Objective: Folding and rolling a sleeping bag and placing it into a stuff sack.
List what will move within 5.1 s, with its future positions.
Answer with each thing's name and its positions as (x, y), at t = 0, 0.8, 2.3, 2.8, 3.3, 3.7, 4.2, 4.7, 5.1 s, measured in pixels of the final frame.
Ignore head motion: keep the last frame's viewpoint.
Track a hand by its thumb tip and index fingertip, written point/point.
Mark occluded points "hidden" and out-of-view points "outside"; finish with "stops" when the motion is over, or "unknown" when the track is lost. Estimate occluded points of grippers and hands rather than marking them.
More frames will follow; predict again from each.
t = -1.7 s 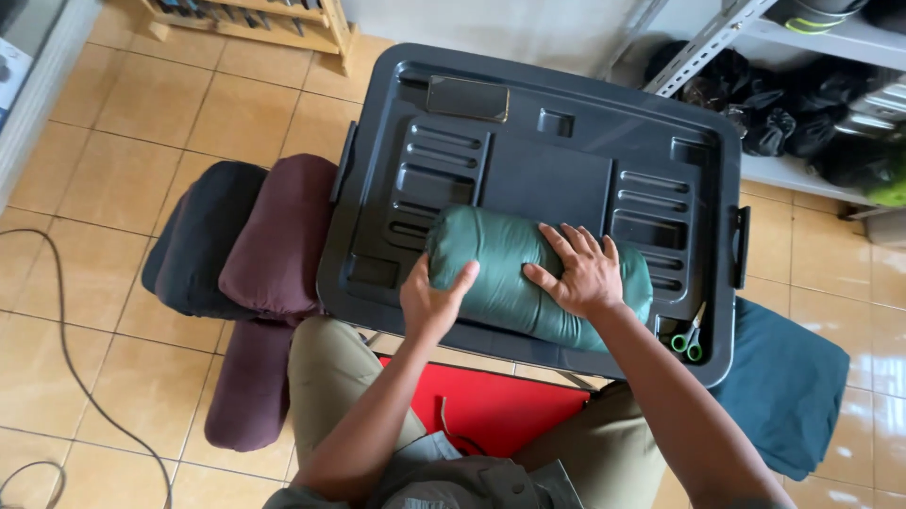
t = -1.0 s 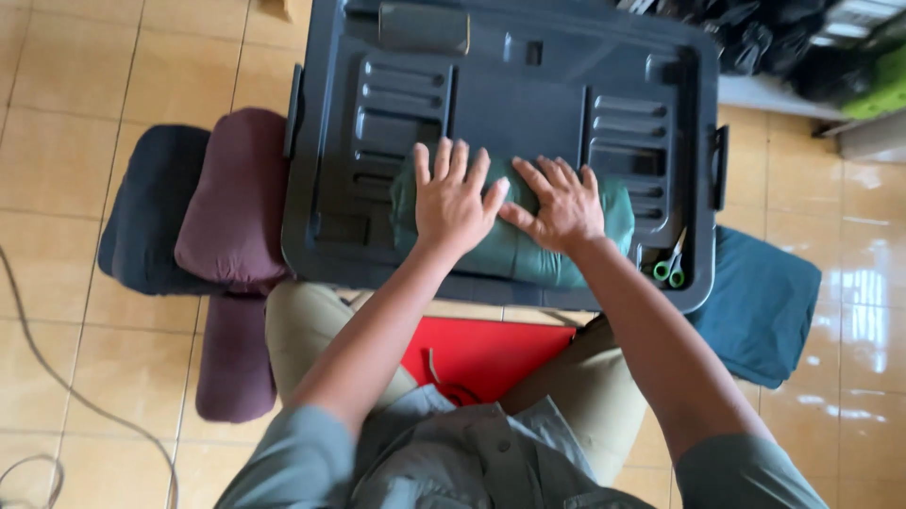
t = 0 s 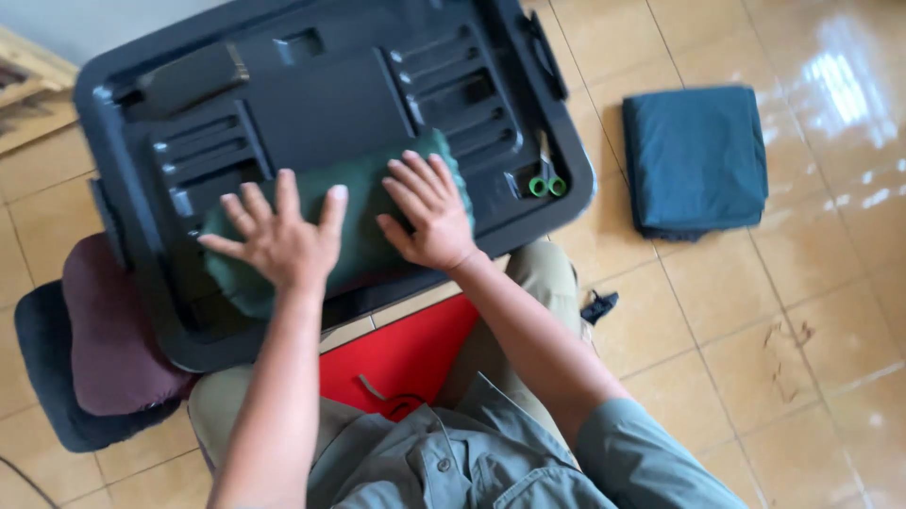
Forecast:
rolled green sleeping bag: (347, 223) (357, 214) hidden hidden (304, 234) (381, 214) (374, 202) stops
green stuff sack with yellow logo: hidden (579, 366) (573, 366) (560, 353) (563, 301) (565, 116) (328, 132) (323, 145) (322, 144)
right hand: (377, 219)/(384, 182) (603, 353)/(603, 356) (547, 373)/(561, 365) (544, 367)/(542, 367) (554, 311)/(556, 302) (552, 146)/(562, 125) (356, 144)/(354, 103) (366, 149)/(357, 127) (363, 155)/(374, 137)

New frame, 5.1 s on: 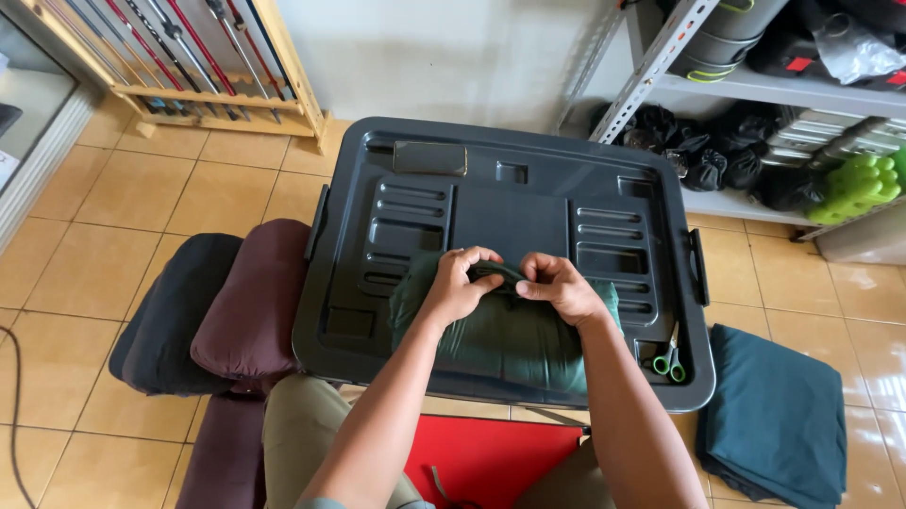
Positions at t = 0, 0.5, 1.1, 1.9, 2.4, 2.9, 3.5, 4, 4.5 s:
rolled green sleeping bag: (507, 328) (507, 328) (507, 328) (507, 328) (507, 328) (506, 324) (510, 390) (512, 427) (521, 416)
green stuff sack with yellow logo: (495, 271) (490, 261) (483, 243) (495, 256) (527, 254) (541, 249) (489, 270) hidden hidden
left hand: (504, 281)/(500, 263) (485, 249)/(469, 240) (498, 277)/(490, 272) (476, 277)/(477, 265) (461, 269)/(474, 255) (524, 280)/(491, 259) (481, 295)/(486, 319) (471, 313)/(472, 329) (467, 299)/(469, 318)
right hand: (516, 292)/(531, 284) (521, 287)/(537, 287) (541, 258)/(541, 247) (530, 269)/(536, 253) (605, 274)/(622, 260) (513, 385)/(505, 393) (539, 441)/(597, 396) (572, 451)/(556, 378) (571, 403)/(584, 370)

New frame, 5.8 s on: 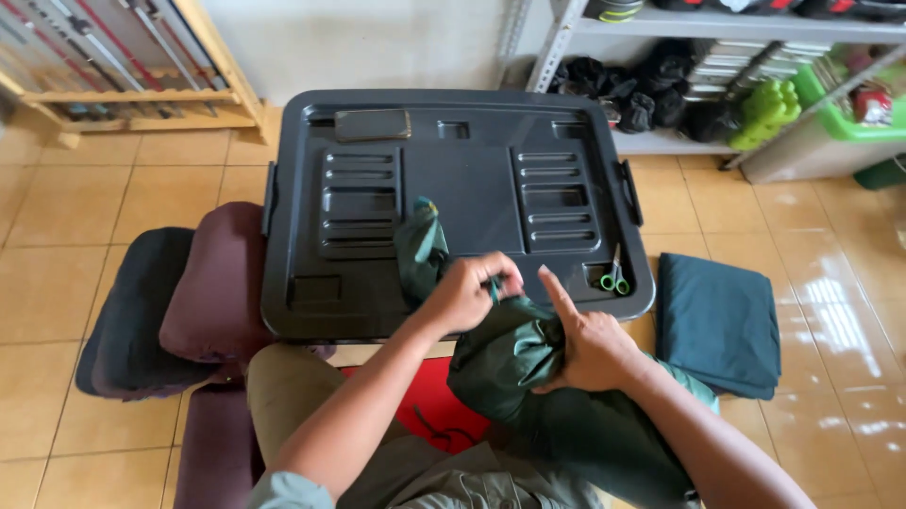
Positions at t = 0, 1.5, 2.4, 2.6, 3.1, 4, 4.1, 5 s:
rolled green sleeping bag: (580, 410) (587, 396) (611, 380) (606, 375) (610, 388) (606, 385) (602, 383) (523, 382)
green stuff sack with yellow logo: (432, 257) (471, 253) (542, 275) (543, 276) (539, 288) (536, 274) (536, 272) (498, 267)
left hand: (527, 288)/(523, 284) (543, 269)/(547, 263) (494, 336)/(492, 322) (485, 326)/(491, 318) (498, 370)/(501, 367) (587, 363)/(589, 349) (558, 376)/(557, 341) (440, 364)/(444, 352)
right hand: (540, 398)/(543, 274) (546, 373)/(565, 245) (597, 345)/(606, 285) (587, 332)/(598, 280) (575, 334)/(591, 283) (594, 305)/(600, 272) (587, 308)/(601, 271) (553, 311)/(561, 280)

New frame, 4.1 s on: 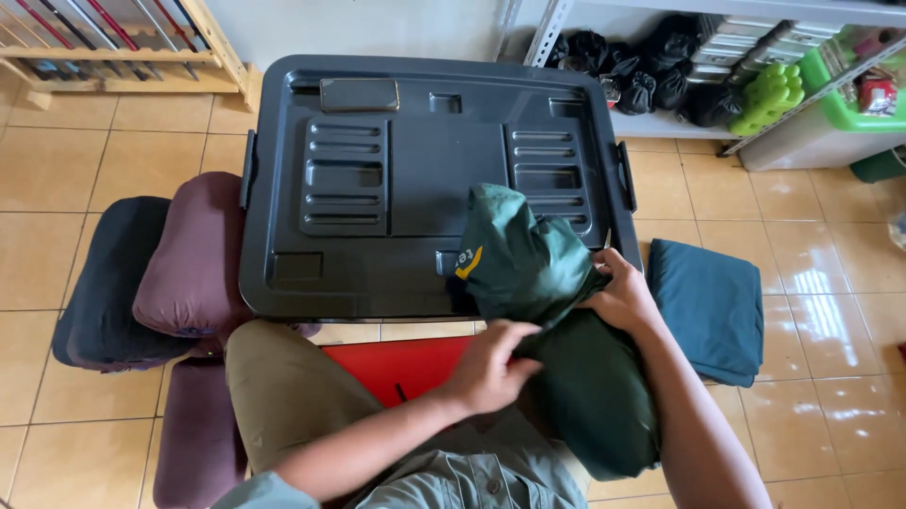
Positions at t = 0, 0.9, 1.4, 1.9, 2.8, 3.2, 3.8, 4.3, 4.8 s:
rolled green sleeping bag: (583, 370) (504, 368) (480, 370) (483, 286) (479, 299) (471, 298) (453, 266) (444, 267) (424, 280)
green stuff sack with yellow logo: (521, 257) (483, 251) (453, 254) (465, 170) (457, 192) (437, 206) (443, 175) (441, 175) (410, 173)
left hand: (538, 364)/(539, 329) (420, 349)/(424, 337) (479, 340)/(470, 353) (477, 273)/(458, 247) (491, 256)/(487, 258) (465, 296)/(452, 290) (417, 234)/(408, 227) (401, 227)/(403, 230) (442, 225)/(432, 219)
right hand: (571, 296)/(588, 258) (538, 297)/(549, 265) (507, 287)/(516, 270) (504, 220)/(523, 187) (483, 274)/(516, 241) (488, 289)/(511, 246) (437, 289)/(474, 224) (426, 288)/(456, 225) (393, 307)/(433, 244)

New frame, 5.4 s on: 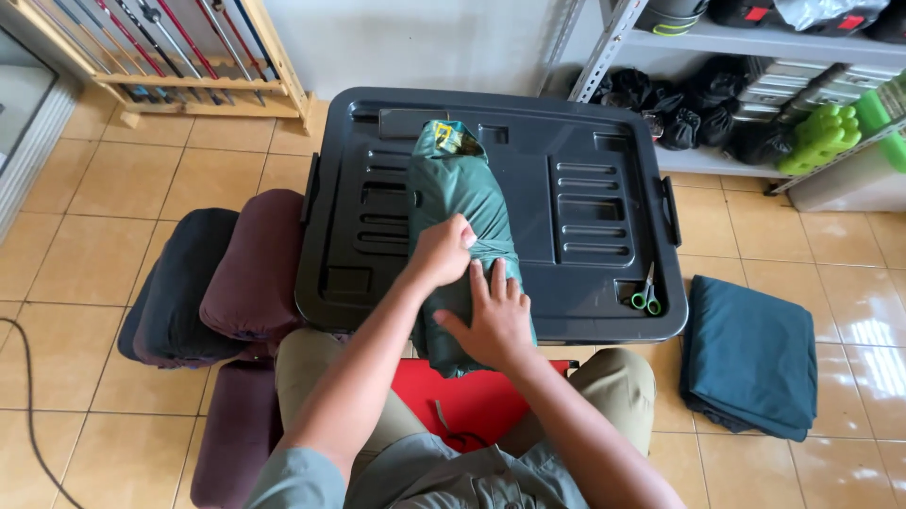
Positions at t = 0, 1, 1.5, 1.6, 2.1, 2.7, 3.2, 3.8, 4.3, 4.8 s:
rolled green sleeping bag: (470, 300) (479, 299) (507, 284) (504, 291) (502, 298) (489, 321) (509, 292) (524, 308) (511, 334) (511, 350)
green stuff sack with yellow logo: (459, 195) (488, 178) (489, 195) (489, 196) (470, 201) (459, 220) (495, 198) (500, 207) (490, 227) (490, 245)
left hand: (464, 248)/(464, 237) (479, 232)/(475, 232) (474, 249)/(474, 242) (486, 243)/(488, 243) (497, 277)/(485, 281) (520, 290)/(514, 285) (482, 268)/(474, 270) (510, 271)/(508, 264) (526, 346)/(518, 314) (470, 354)/(484, 353)
right hand: (437, 319)/(477, 264) (484, 242)/(496, 242) (487, 317)/(521, 255) (485, 313)/(516, 253) (505, 310)/(548, 254) (495, 348)/(498, 293) (539, 285)/(556, 248) (531, 300)/(548, 248) (538, 309)/(541, 299) (547, 352)/(528, 328)

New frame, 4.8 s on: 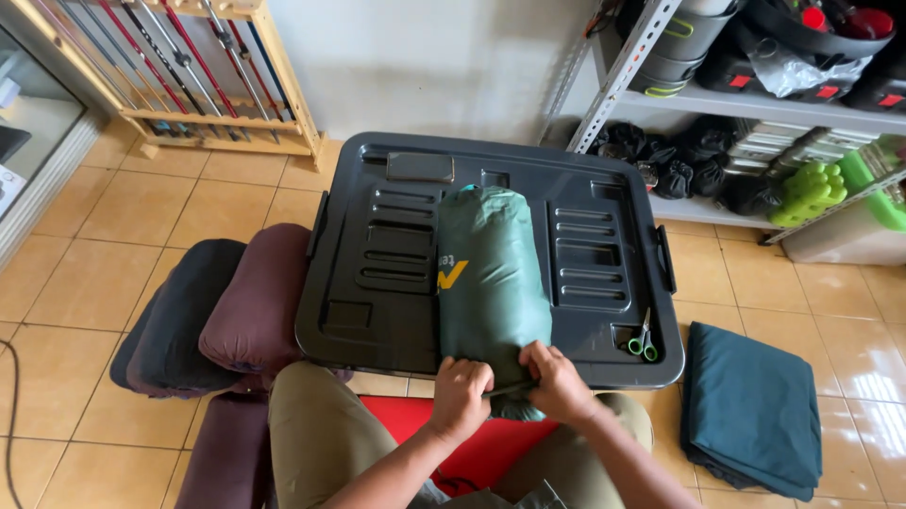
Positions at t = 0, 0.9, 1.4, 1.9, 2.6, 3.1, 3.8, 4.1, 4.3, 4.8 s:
rolled green sleeping bag: (510, 389) (517, 349) (516, 347) (505, 346) (526, 345) (530, 362) (510, 390) (509, 369) (499, 353) (502, 339)
green stuff sack with yellow logo: (491, 283) (502, 256) (488, 250) (484, 246) (508, 248) (521, 263) (530, 286) (529, 271) (523, 264) (511, 256)
left hand: (469, 391)/(483, 390) (467, 339)/(473, 323) (510, 307)/(504, 312) (510, 298)/(501, 294) (528, 291)/(521, 295) (523, 321)/(518, 326) (487, 370)/(493, 365) (469, 348)/(472, 350) (456, 341)/(454, 344) (476, 310)/(472, 305)
right hand: (546, 392)/(527, 366) (543, 331)/(553, 314) (523, 319)/(532, 292) (515, 301)/(523, 298) (549, 289)/(546, 278) (570, 331)/(573, 304) (527, 387)/(545, 340) (529, 331)/(515, 312) (482, 315)/(472, 317) (532, 315)/(539, 305)

